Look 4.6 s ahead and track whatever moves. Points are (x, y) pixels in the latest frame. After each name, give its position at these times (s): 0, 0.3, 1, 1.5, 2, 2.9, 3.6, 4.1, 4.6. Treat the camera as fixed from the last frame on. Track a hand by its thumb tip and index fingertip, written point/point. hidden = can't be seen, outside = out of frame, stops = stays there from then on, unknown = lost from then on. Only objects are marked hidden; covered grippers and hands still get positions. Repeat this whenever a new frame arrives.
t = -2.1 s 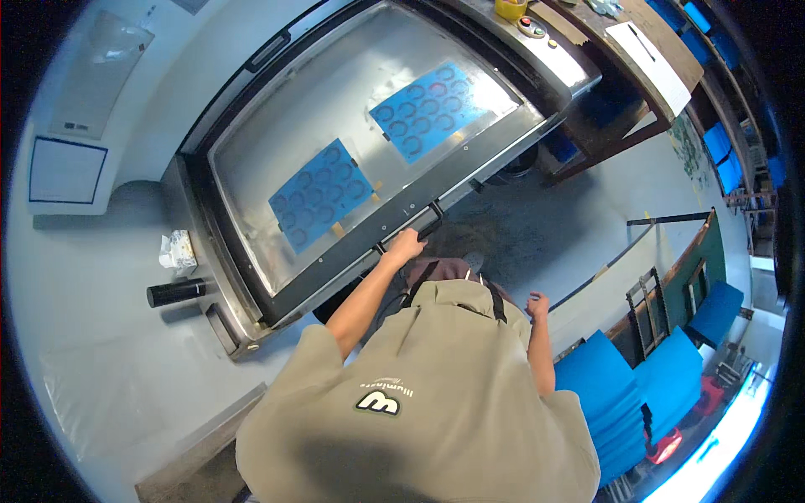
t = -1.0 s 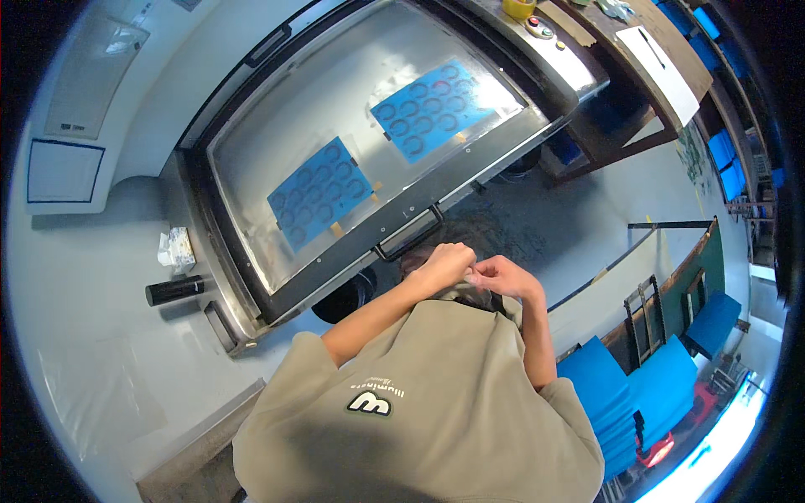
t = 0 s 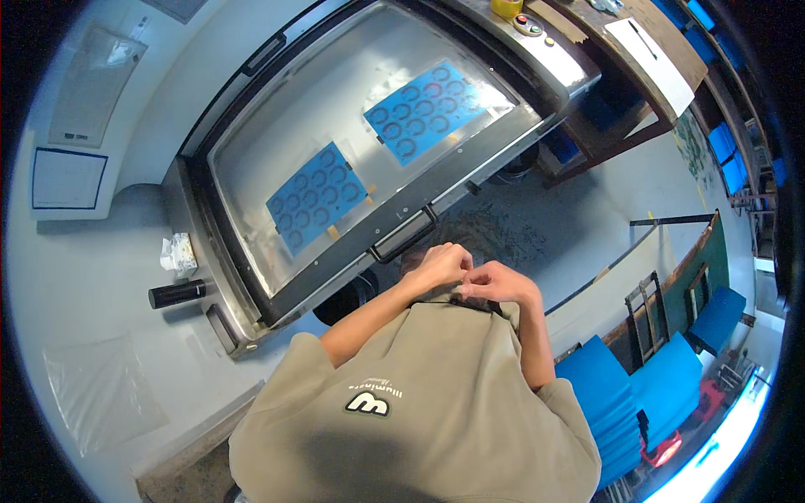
blue hand roller: hidden hidden hidden hidden hidden hidden hidden (493, 196) (459, 182)
left hand: (467, 275)/(467, 269) (469, 276)/(470, 269) (474, 278)/(470, 274) (472, 278)/(470, 275) (471, 272)/(473, 266) (467, 267)/(465, 263) (373, 299)/(367, 302) (348, 280)/(357, 278) (344, 257)/(336, 264)
right hand: (461, 292)/(465, 298) (464, 293)/(465, 294) (462, 303)/(469, 300) (460, 302)/(470, 299) (460, 298)/(467, 294) (457, 292)/(460, 291) (473, 189)/(488, 165) (487, 193)/(493, 188) (440, 124)/(455, 134)

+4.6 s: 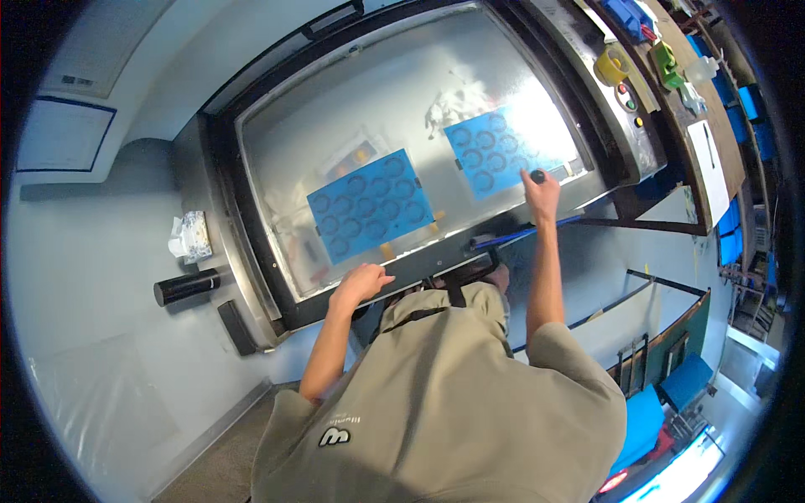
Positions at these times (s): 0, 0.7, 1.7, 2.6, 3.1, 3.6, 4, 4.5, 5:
blue hand roller: (525, 233) (507, 151) (472, 157) (324, 125) (374, 241) (472, 85) (492, 117) (516, 193) (342, 173)
left hand: (392, 278)/(379, 282) (429, 363)/(425, 364) (414, 365)/(417, 357) (387, 379)/(392, 373) (389, 374)/(396, 369) (401, 358)/(407, 359) (414, 372)/(417, 366) (420, 360)/(420, 357) (410, 368)/(407, 357)
right hand: (522, 170)/(532, 183) (494, 111)/(499, 118) (459, 114)/(469, 125) (310, 122)/(320, 125) (345, 233)/(359, 238) (474, 79)/(482, 85) (486, 80)/(492, 83) (508, 148)/(514, 154) (317, 168)/(326, 166)

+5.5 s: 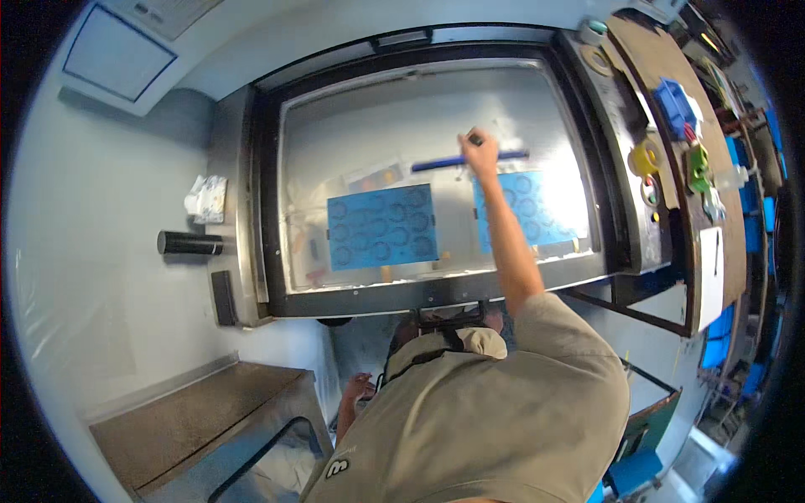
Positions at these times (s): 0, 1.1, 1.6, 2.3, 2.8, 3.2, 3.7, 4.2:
blue hand roller: (470, 160) (620, 280) (520, 259) (514, 253) (517, 252) stops
black-framed transparent lid: hidden hidden (423, 69) (423, 69) (446, 183) (433, 168) (406, 6) (376, 17)
blue rectangular sheet: hidden hidden hidden (381, 243) (381, 243) (381, 243) (381, 243) (361, 236)
left hand: (368, 373)/(374, 375) (426, 261)/(414, 244) (447, 297)/(445, 289) (447, 282)/(445, 268) (449, 335)/(443, 313) (442, 348)/(437, 314) outside unknown
right hand: (459, 136)/(466, 143) (639, 225)/(652, 209) (527, 251)/(532, 249) (530, 287)/(527, 287) (490, 315)/(487, 330) (511, 312)/(497, 315) (455, 260)/(460, 239) (433, 211)/(442, 201)

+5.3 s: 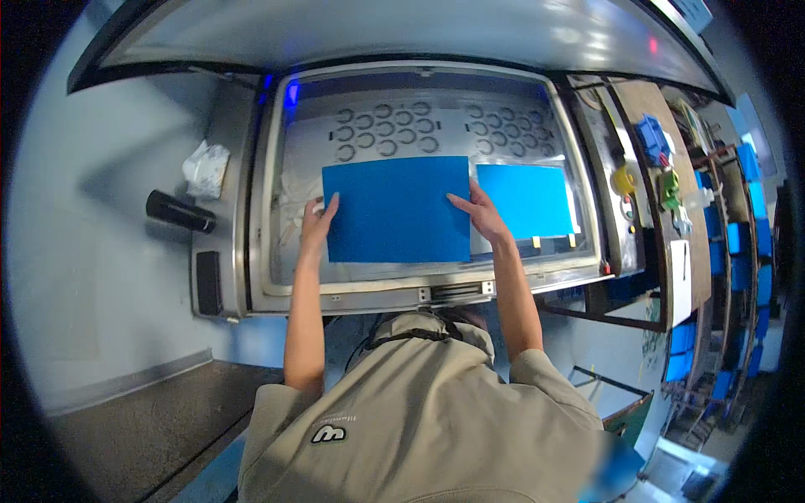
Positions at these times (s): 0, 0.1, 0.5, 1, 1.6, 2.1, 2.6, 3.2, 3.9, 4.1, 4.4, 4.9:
blue rectangular sheet: (398, 210) (424, 214) (522, 213) (534, 199) (552, 195) (569, 254) (659, 332) (628, 447) (617, 468) stops
blue rectangular sheet: (525, 201) (525, 201) (525, 201) (519, 203) (538, 197) (556, 255) (649, 329) (624, 447) (615, 468) stops
blue rectangular sheet: hidden hidden hidden hidden hidden hidden outside outside outside outside outside (567, 484)
left hand: (335, 199)/(323, 199) (355, 199)/(358, 202) (460, 200)/(453, 204) (475, 192)/(464, 198) (476, 184)/(463, 195) (511, 215)/(513, 208) (610, 289)/(617, 287) (571, 356)/(566, 350) (546, 331)/(543, 326) (565, 339)/(567, 336) (561, 337)/(554, 331) (552, 340)/(544, 335)
right hand: (451, 196)/(448, 176) (474, 199)/(470, 183) (542, 204)/(547, 203) (556, 187)/(553, 191) (577, 200)/(573, 175) (616, 269)/(589, 254) (630, 390)/(634, 360) (625, 452)/(627, 454) (612, 468)/(624, 466) (589, 480)/(597, 484) (558, 501)/outside (573, 492)/(563, 498)

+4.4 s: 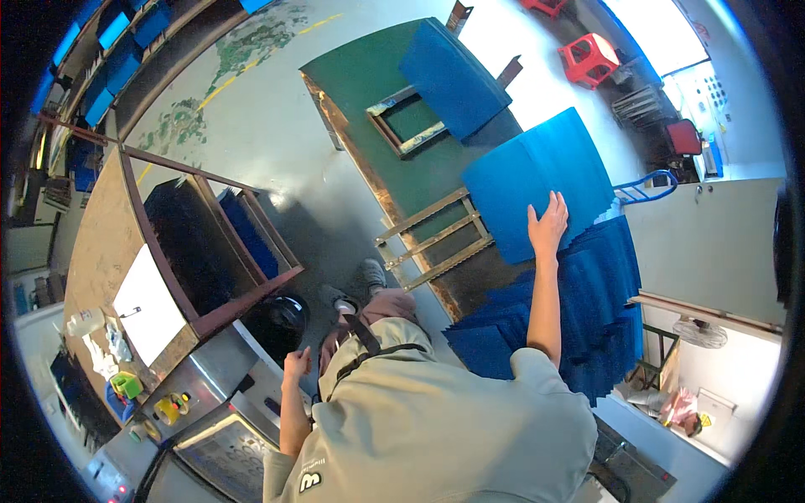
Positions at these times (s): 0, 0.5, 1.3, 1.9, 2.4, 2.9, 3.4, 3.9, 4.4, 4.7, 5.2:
blue rectangular sheet: (535, 182) (498, 211) (199, 426) (179, 403) (246, 492) (259, 474) (265, 466) stops
blue rectangular sheet: hidden (499, 209) (199, 425) (178, 402) (185, 429) stops
left hand: (310, 347)/(310, 360) (320, 357)/(321, 363) (317, 466)/(318, 458) (306, 490)/(303, 482) outside/(246, 492) (276, 492)/(271, 485) (282, 487)/(277, 479) (278, 489)/(274, 482) (277, 488)/(272, 483) (278, 485)/(273, 479) (281, 484)/(287, 478)
right hand: (532, 207)/(554, 192) (512, 217)/(525, 229) (181, 433)/(186, 416) (157, 411)/(160, 393) (232, 486)/(231, 494) (273, 474)/(254, 466) (270, 466)/(251, 448) (267, 455)/(248, 442) (271, 452)/(249, 439) (278, 456)/(249, 440) (278, 457)/(249, 441)

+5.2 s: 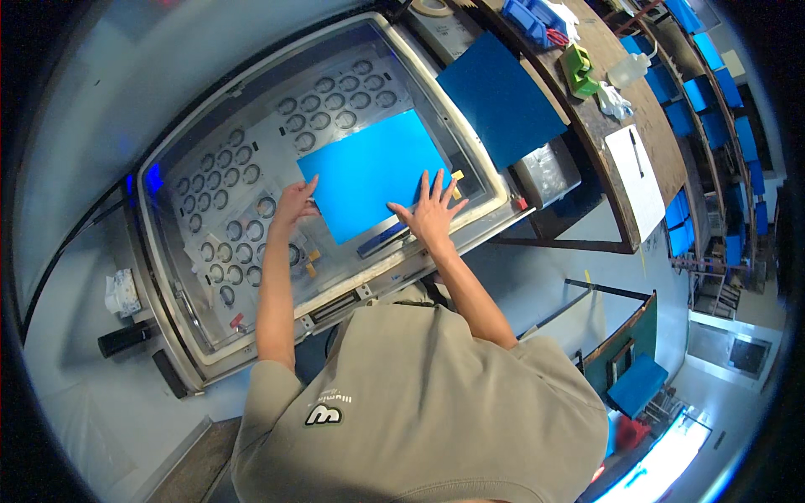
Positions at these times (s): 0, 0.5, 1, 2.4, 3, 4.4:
clear film with black ring patterns: (336, 103) (333, 101) (357, 130) hidden hidden hidden
left hand: (317, 179)/(321, 189) (312, 127)/(299, 118) (323, 123)/(314, 145) unknown

